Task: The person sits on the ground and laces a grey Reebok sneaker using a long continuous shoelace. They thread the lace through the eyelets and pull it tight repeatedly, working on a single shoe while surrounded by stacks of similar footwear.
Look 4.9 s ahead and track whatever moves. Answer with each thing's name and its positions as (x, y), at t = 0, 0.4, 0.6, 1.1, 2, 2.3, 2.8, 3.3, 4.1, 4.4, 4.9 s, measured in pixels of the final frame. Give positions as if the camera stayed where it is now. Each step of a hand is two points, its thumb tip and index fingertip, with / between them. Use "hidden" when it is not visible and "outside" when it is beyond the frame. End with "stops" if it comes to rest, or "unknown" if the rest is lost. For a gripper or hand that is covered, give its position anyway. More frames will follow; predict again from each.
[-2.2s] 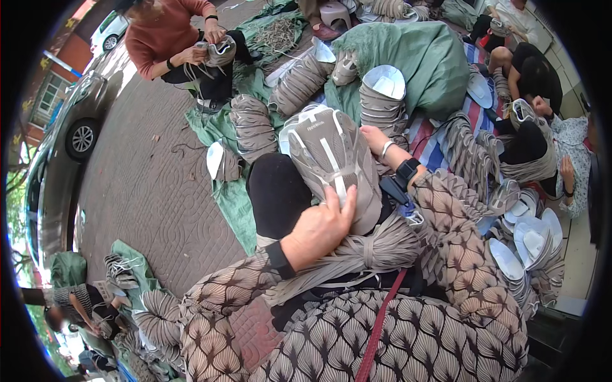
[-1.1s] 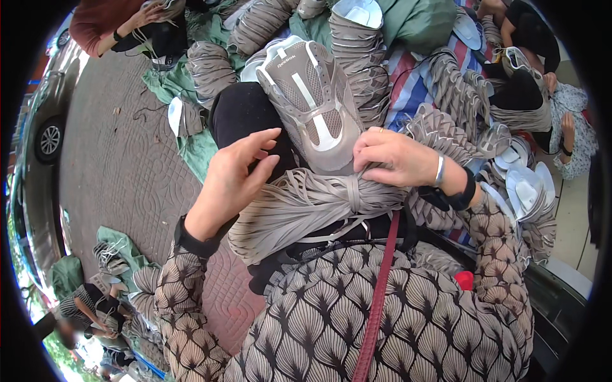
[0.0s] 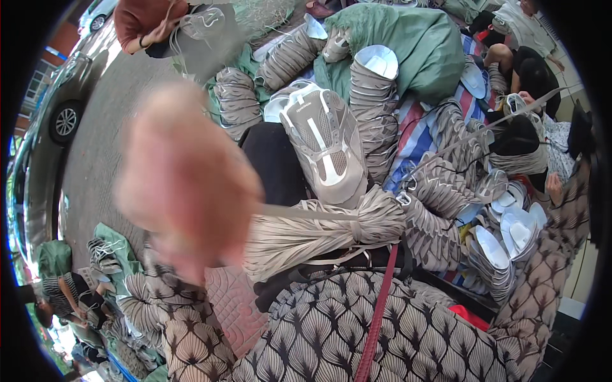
flat grey shoelace: (311, 214) (339, 77) (345, 144) (319, 194) (320, 198) (323, 152) (328, 152) (325, 152) (327, 146) (358, 137) (323, 147)
left hand: (160, 204)/(163, 223) (137, 173)/(150, 195) (218, 170)/(224, 189) (272, 204)/(276, 223) (318, 206)/(313, 208) (307, 158)/(307, 157) (318, 155)/(313, 150) (317, 155)/(313, 149) (292, 153)/(287, 149) (313, 142)/(314, 144) (112, 233)/(113, 228)
right hand: (543, 41)/(547, 46) (538, 78)/(539, 77) (484, 84)/(486, 78) (362, 180)/(349, 172) (326, 200)/(325, 201) (343, 145)/(344, 143) (339, 145)/(342, 142) (331, 146)/(335, 142) (362, 147)/(362, 138) (405, 129)/(405, 130) (513, 153)/(512, 149)

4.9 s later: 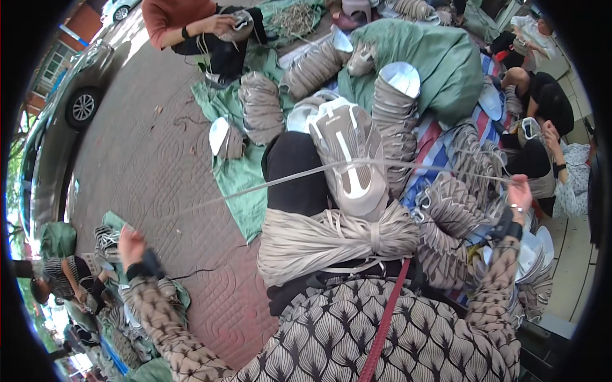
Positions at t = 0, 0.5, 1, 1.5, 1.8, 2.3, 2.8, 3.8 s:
left hand: (125, 224)/(126, 219) (139, 240)/(144, 236) (330, 170)/(325, 167) (338, 170)/(333, 171) (338, 176)/(335, 175) (334, 173)/(333, 160) (332, 173)/(332, 155) (333, 173)/(334, 153)
right hand: (525, 178)/(524, 174) (532, 167)/(532, 156) (385, 181)/(382, 173) (379, 175)/(379, 170) (378, 163)/(381, 161) (379, 158)/(382, 156) (380, 152)/(385, 149) (372, 161)/(371, 158)

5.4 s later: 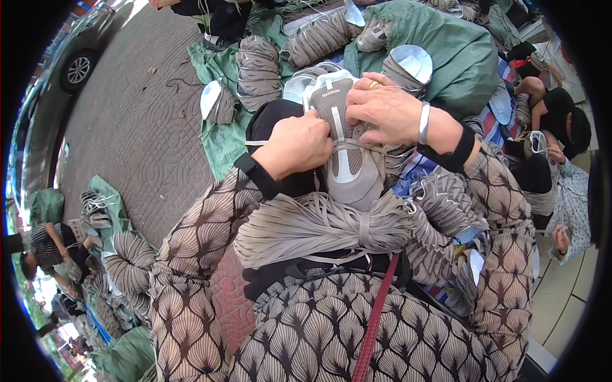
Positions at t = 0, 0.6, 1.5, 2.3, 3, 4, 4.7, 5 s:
flat grey shoelace: (346, 143) (346, 141) (341, 137) (327, 138) (334, 138) (344, 143) (349, 141) (354, 141)
left hand: (325, 140)/(314, 140) (334, 117)/(333, 124) (304, 65)/(310, 71) (283, 43)/(285, 45) (290, 49)/(293, 52) outside (301, 80)/(300, 65) (336, 142)/(334, 133)
right hand: (368, 139)/(360, 122) (369, 145)/(370, 134) (333, 17)/(333, 23) (300, 46)/(291, 53) (297, 51)/(293, 61) outside (328, 5)/(321, 17) (331, 58)/(330, 73)

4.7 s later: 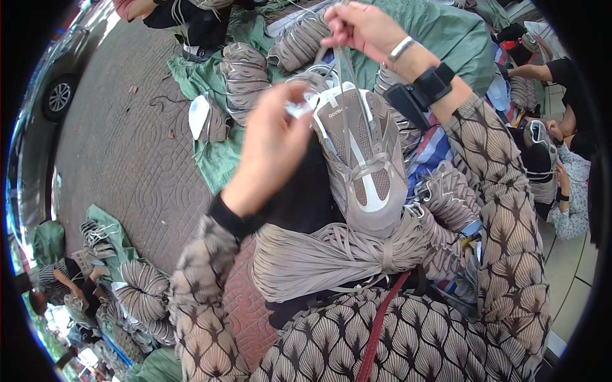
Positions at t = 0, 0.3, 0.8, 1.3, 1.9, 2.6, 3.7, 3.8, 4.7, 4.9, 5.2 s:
left hand: (309, 109)/(306, 90) (350, 171)/(347, 161) (347, 170)/(344, 167) (339, 178)/(345, 163) (343, 178)/(334, 172) (375, 237)/(393, 204) (278, 63)/(309, 81) (283, 58)/(317, 77) (116, 268)/(123, 266) (159, 195)/(163, 198) (314, 159)/(319, 150)
right hand: (330, 12)/(322, 26) (337, 74)/(335, 90) (335, 77)/(333, 92) (337, 75)/(335, 91) (337, 76)/(334, 91) outside/(297, 11) (346, 105)/(345, 125) (339, 118)/(340, 135) (554, 189)/(551, 185) (506, 149)/(498, 142) (410, 152)/(404, 154)

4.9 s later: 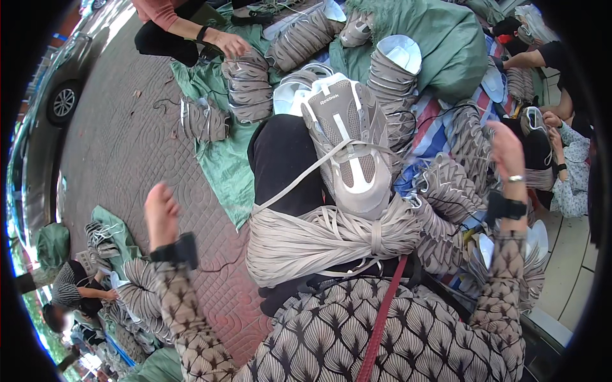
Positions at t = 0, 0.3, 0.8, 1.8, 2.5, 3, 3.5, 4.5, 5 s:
left hand: (159, 187)/(163, 190) (299, 144)/(306, 136) (322, 155)/(315, 160) (321, 161)/(321, 145) (326, 136)/(323, 138) (289, 32)/(290, 36) outside (324, 157)/(324, 147) (347, 152)/(347, 145)
right hand: (499, 132)/(491, 126) (395, 134)/(390, 137) (384, 137)/(385, 138) (377, 142)/(370, 127) (349, 128)/(350, 124) (291, 34)/(295, 47) outside outside/(327, 7) outside/(319, 6)

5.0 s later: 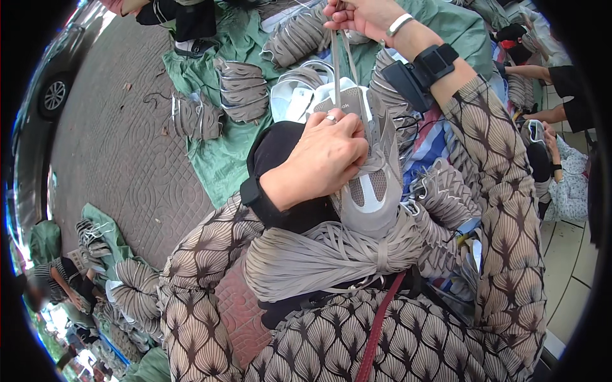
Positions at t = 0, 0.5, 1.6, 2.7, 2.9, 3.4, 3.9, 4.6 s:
flat grey shoelace: (367, 160) (364, 163) (359, 158) (361, 157) (360, 161) (367, 163) (358, 150) (358, 148)
left hand: (355, 168)/(356, 161) (364, 153)/(359, 144) (344, 84)/(338, 90) (365, 116)/(363, 117) (336, 59)/(356, 85) (182, 39)/(216, 30) (117, 229)/(117, 236) (306, 148)/(301, 147)
right hand: outside/(332, 2) outside/(327, 2) outside outside (300, 3)/(330, 11) (477, 40)/(479, 59) (543, 157)/(541, 154) (388, 137)/(388, 133)

